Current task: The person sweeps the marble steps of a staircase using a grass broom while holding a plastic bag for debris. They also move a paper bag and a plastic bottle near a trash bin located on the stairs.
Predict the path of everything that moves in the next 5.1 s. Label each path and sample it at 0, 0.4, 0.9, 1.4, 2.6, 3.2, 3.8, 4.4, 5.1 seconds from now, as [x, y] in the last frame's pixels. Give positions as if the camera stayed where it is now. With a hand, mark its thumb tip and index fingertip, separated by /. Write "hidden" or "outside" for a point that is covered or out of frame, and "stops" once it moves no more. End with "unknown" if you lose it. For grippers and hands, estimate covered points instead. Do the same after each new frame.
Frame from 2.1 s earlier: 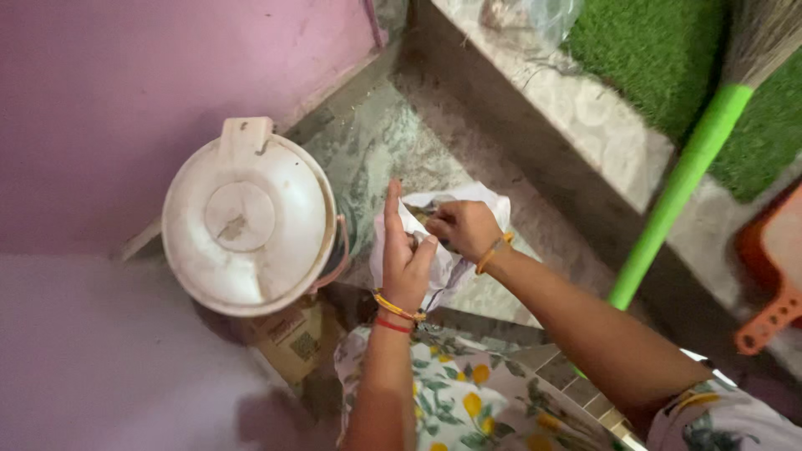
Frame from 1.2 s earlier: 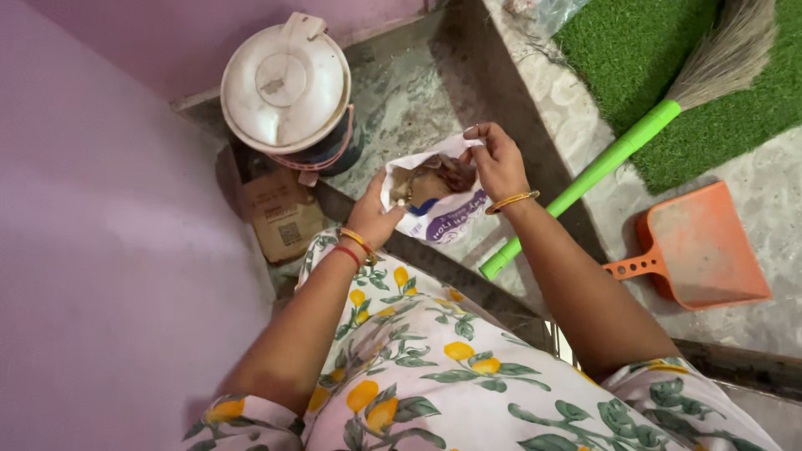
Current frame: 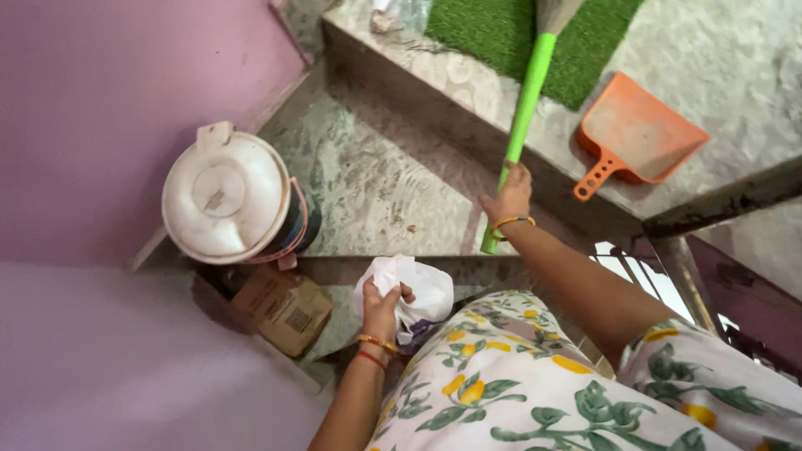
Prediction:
white plastic bag with purple print: [409, 297] [416, 289] [431, 287] [450, 284] [418, 293] [409, 319] [419, 315] [426, 315] [410, 340]
grass broom with green handle: [540, 59] [535, 64] [554, 70] [464, 153] [477, 232] [477, 260] [499, 254] [507, 244] [488, 285]
left hand: [398, 288]/[388, 276] [410, 284]/[401, 267] [424, 280]/[428, 266] [460, 247]/[452, 240] [408, 294]/[413, 290] [413, 325]/[417, 311] [417, 324]/[419, 307] [421, 323]/[423, 307] [409, 343]/[417, 332]
right hand: [481, 193]/[505, 162] [486, 178]/[519, 169] [528, 193]/[529, 193] [502, 275]/[510, 261] [515, 278]/[517, 250] [513, 315]/[515, 283] [549, 310]/[540, 278] [557, 308]/[552, 272] [570, 354]/[555, 313]

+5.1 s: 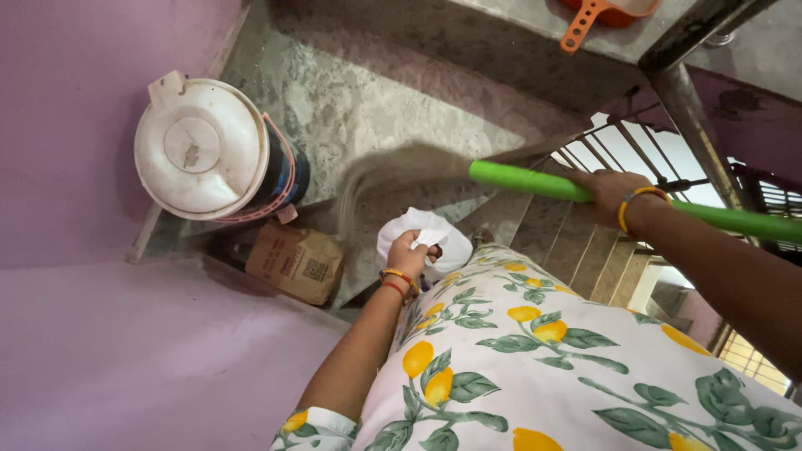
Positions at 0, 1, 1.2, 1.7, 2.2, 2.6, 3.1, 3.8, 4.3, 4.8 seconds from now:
white plastic bag with purple print: [426, 243] [444, 234] [446, 237] [453, 241] [462, 236] [467, 231] [492, 240] [464, 240] [451, 231] [425, 216]
grass broom with green handle: [491, 173] [559, 157] [546, 184] [538, 188] [510, 212] [542, 181] [644, 268] [531, 211] [529, 167] [488, 128]
left hand: [426, 246]/[431, 235] [436, 243]/[441, 229] [447, 240]/[451, 227] [457, 237]/[464, 226] [453, 238]/[458, 225] [471, 230]/[479, 222] [488, 234]/[498, 226] [466, 239]/[462, 229] [441, 228]/[444, 221] [427, 208]/[431, 202]
right hand: [586, 208]/[565, 174] [590, 234]/[599, 197] [581, 245]/[583, 213] [598, 261]/[593, 218] [564, 265]/[554, 226] [571, 239]/[578, 207] [660, 339]/[675, 324] [548, 272]/[561, 250] [563, 236]/[573, 203] [540, 183]/[539, 151]

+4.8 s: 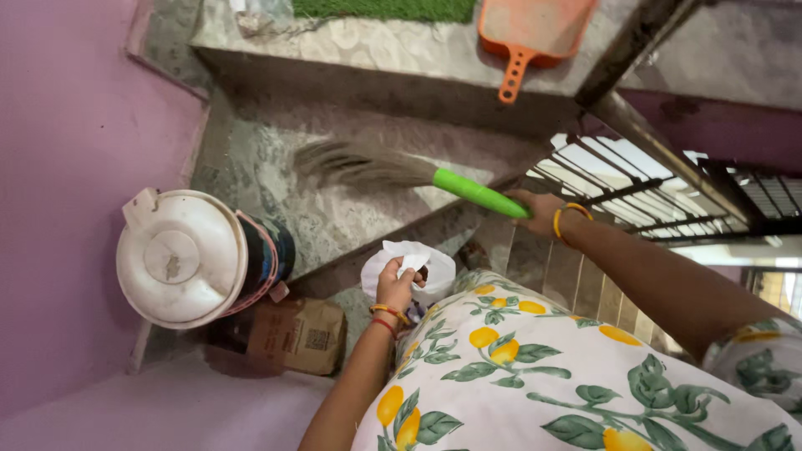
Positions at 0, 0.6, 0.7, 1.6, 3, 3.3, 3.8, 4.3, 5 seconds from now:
white plastic bag with purple print: [411, 276] [401, 246] [400, 255] [395, 265] [396, 276] [400, 278] [397, 284] [408, 257] [402, 280]
grass broom with green handle: [452, 182] [386, 134] [364, 128] [352, 148] [371, 128] [332, 175] [381, 177] [378, 94] [234, 129]
left hand: [411, 269]/[414, 261] [396, 259]/[392, 245] [395, 264]/[389, 250] [389, 272]/[383, 259] [394, 284]/[386, 269] [394, 281]/[388, 267] [393, 280]/[388, 267] [394, 259]/[393, 252] [393, 275]/[390, 267]
right hand: [513, 225]/[506, 194] [425, 156]/[420, 145] [404, 152]/[399, 141] [418, 172]/[402, 147] [413, 172]/[415, 156] [395, 192]/[386, 176] [439, 199]/[430, 179] [453, 158]/[444, 117] [335, 162]/[294, 126]

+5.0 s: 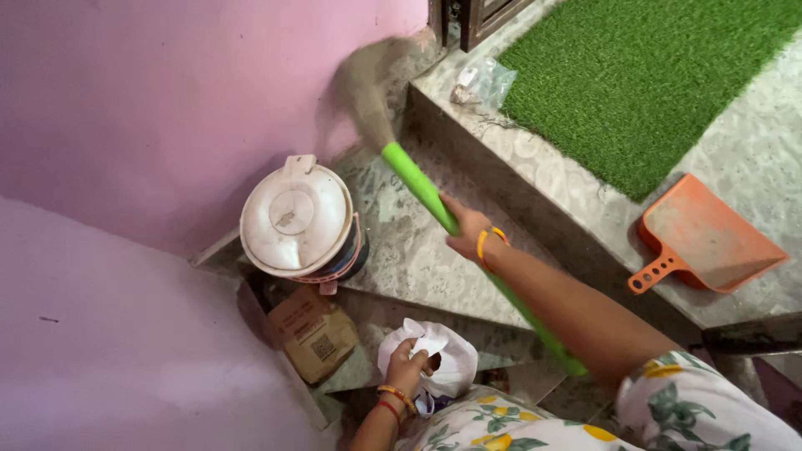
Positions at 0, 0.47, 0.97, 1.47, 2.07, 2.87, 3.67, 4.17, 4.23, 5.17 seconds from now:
white plastic bag with purple print: [431, 360] [444, 342] [420, 357] [434, 352] [421, 351] [410, 360] [367, 300] [370, 307] [372, 314] [392, 432]
grass broom with green handle: [403, 165] [438, 157] [456, 208] [411, 227] [426, 198] [480, 225] [439, 242] [436, 244] [436, 245] [489, 262]
dark trash bin with white lid: [302, 224] [302, 224] [302, 224] [302, 224] [302, 224] [302, 224] [303, 221] [309, 223] [309, 227] [292, 358]
left hand: [426, 350]/[428, 341] [432, 341]/[434, 332] [418, 352]/[420, 341] [422, 350]/[425, 341] [419, 350]/[420, 336] [415, 347]/[400, 341] [321, 270]/[322, 267] [319, 268]/[319, 267] [321, 271]/[321, 272] [323, 420]/[317, 417]
right hand: [454, 235]/[444, 191] [473, 250]/[481, 207] [493, 287]/[498, 252] [468, 271]/[451, 243] [470, 264]/[465, 229] [508, 281]/[513, 262] [464, 279]/[464, 255] [462, 282]/[462, 258] [463, 281]/[461, 259] [513, 305]/[510, 277]

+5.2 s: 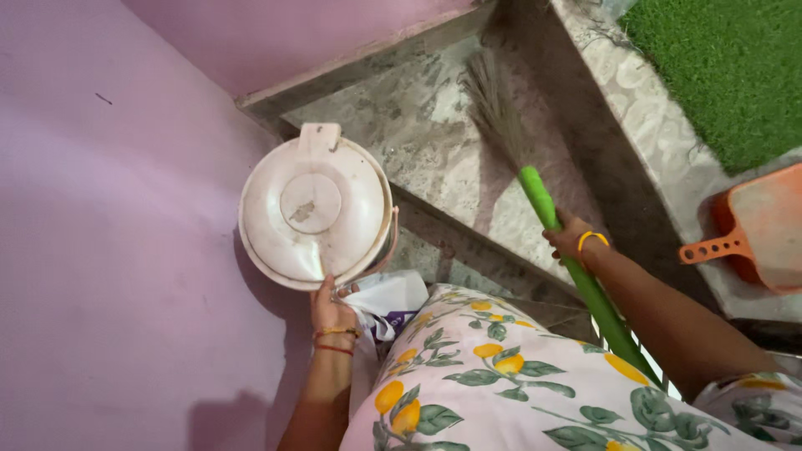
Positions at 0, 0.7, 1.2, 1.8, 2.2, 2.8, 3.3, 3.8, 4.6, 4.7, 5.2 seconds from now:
white plastic bag with purple print: [388, 307] [404, 319] [393, 336] [392, 333] [389, 333] [377, 342] [380, 344] [387, 326] [376, 340] stops
grass broom with green handle: [534, 185] [480, 180] [486, 174] [456, 172] [516, 162] [374, 178] [391, 177] [512, 95] [296, 121] [319, 98] [354, 131]
dark trash bin with white lid: [317, 212] [341, 232] [338, 252] [334, 250] [342, 248] [320, 264] [326, 267] [338, 247] [324, 265] [327, 270] [324, 271]
left hand: [330, 277]/[326, 274] [346, 300]/[337, 294] [342, 320]/[338, 313] [341, 315]/[336, 316] [343, 317]/[342, 310] [329, 332]/[327, 327] [337, 333]/[337, 327] [345, 308]/[343, 304] [338, 328]/[336, 321] stops
right hand: [542, 234]/[550, 208] [525, 245]/[529, 214] [511, 230]/[513, 209] [516, 239]/[519, 218] [522, 224]/[535, 214] [428, 222]/[421, 193] [430, 217]/[432, 200] [515, 192]/[535, 171] [365, 187]/[357, 152] [390, 177]/[385, 135] [402, 170]/[399, 144]

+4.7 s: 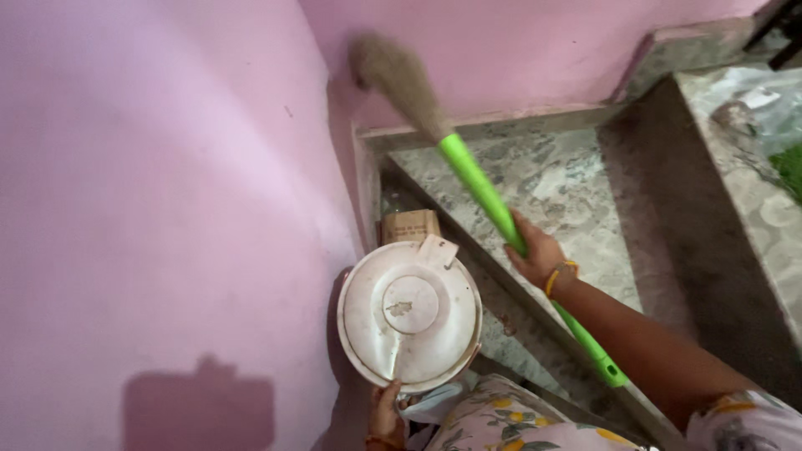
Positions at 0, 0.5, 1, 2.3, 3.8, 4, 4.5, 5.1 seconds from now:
grass broom with green handle: [460, 157] [472, 191] [464, 178] [445, 217] [638, 261] [602, 265] [557, 238] [536, 241]
dark trash bin with white lid: [410, 316] [410, 316] [411, 318] [416, 313] [424, 305] [430, 308] [433, 307] [424, 317]
left hand: [395, 378]/[393, 376] [396, 382]/[392, 373] [398, 378]/[393, 368] [401, 373]/[396, 363] [406, 364]/[406, 363] [408, 366]/[409, 363] [410, 368]/[409, 362] [396, 375]/[394, 370]
right hand: [504, 246]/[511, 206] [510, 241]/[511, 214] [503, 231]/[503, 201] [507, 263]/[496, 231] [635, 319]/[642, 316] [613, 328]/[621, 319] [590, 323]/[599, 300] [554, 316]/[564, 280]

